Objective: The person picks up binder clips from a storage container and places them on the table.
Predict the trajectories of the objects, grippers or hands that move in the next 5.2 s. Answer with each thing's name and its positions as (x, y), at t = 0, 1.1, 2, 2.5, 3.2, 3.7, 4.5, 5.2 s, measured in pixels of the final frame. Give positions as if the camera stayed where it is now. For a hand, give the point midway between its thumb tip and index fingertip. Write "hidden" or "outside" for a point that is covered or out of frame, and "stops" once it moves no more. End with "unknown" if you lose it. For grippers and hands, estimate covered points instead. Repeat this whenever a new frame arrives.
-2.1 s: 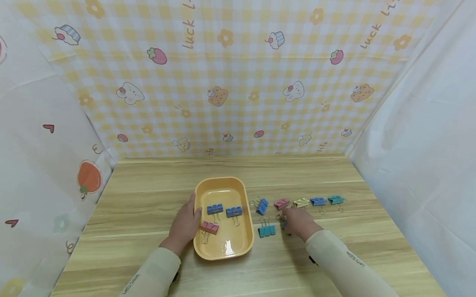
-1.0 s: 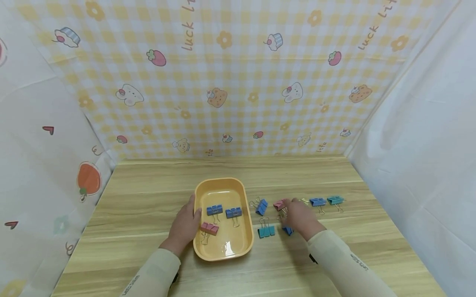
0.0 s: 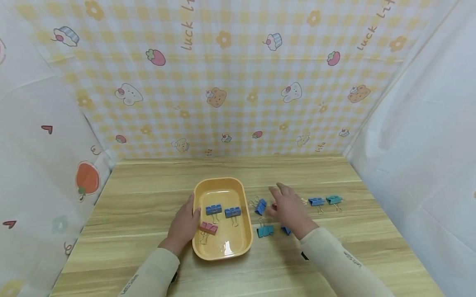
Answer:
right hand: (266, 199) (234, 203) (212, 213) (207, 211) (204, 206) (206, 210) (208, 215) (207, 214)

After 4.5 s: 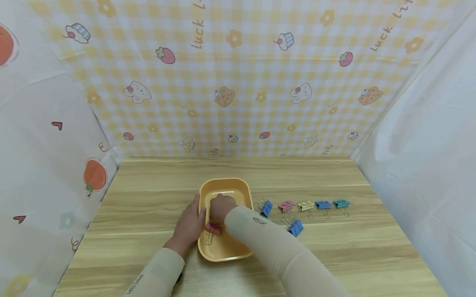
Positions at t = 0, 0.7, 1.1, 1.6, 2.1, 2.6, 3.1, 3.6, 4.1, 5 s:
blue binder clip: hidden hidden hidden hidden (211, 203) (214, 200) (214, 200) (217, 200) (223, 196) (245, 190)
right hand: (213, 215) (212, 214) (210, 213) (209, 213) (209, 204) (211, 203) (210, 203) (211, 202) (216, 198) (238, 191)

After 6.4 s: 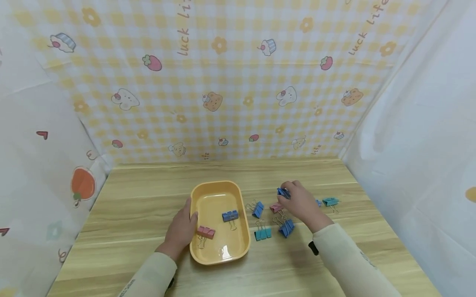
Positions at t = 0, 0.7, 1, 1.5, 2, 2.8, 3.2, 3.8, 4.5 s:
blue binder clip: (283, 193) (296, 200) (299, 203) (303, 209) (303, 214) (303, 219) stops
right hand: (278, 193) (290, 202) (293, 205) (298, 211) (298, 218) (299, 223) stops

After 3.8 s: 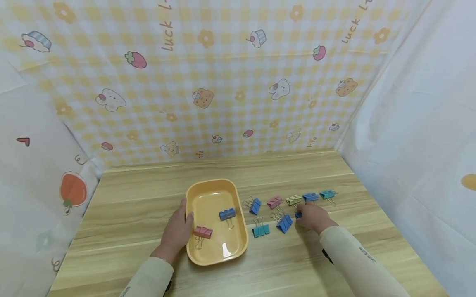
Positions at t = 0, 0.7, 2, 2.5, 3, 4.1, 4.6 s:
right hand: (297, 220) (295, 219) (294, 201) (285, 197) (270, 196) (225, 206) (208, 215)

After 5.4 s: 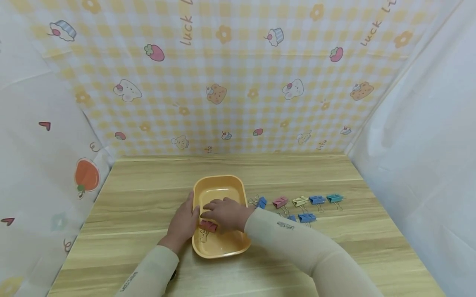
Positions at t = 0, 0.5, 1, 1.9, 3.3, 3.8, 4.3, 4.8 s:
pink binder clip: (208, 226) (208, 226) (207, 227) (207, 226) (211, 214) (213, 209) (216, 206) (224, 200)
right hand: (205, 225) (204, 230) (201, 230) (197, 230) (206, 218) (206, 210) (207, 205) (216, 198)

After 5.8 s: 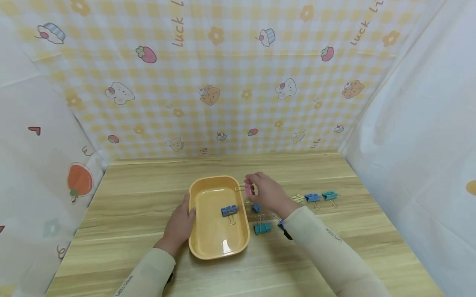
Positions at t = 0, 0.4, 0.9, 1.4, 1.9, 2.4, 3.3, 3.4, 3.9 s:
pink binder clip: (248, 189) (268, 187) (286, 191) (297, 196) (306, 202) (316, 208) (326, 213) stops
right hand: (244, 188) (264, 186) (283, 191) (294, 196) (303, 203) (313, 213) (324, 217) stops

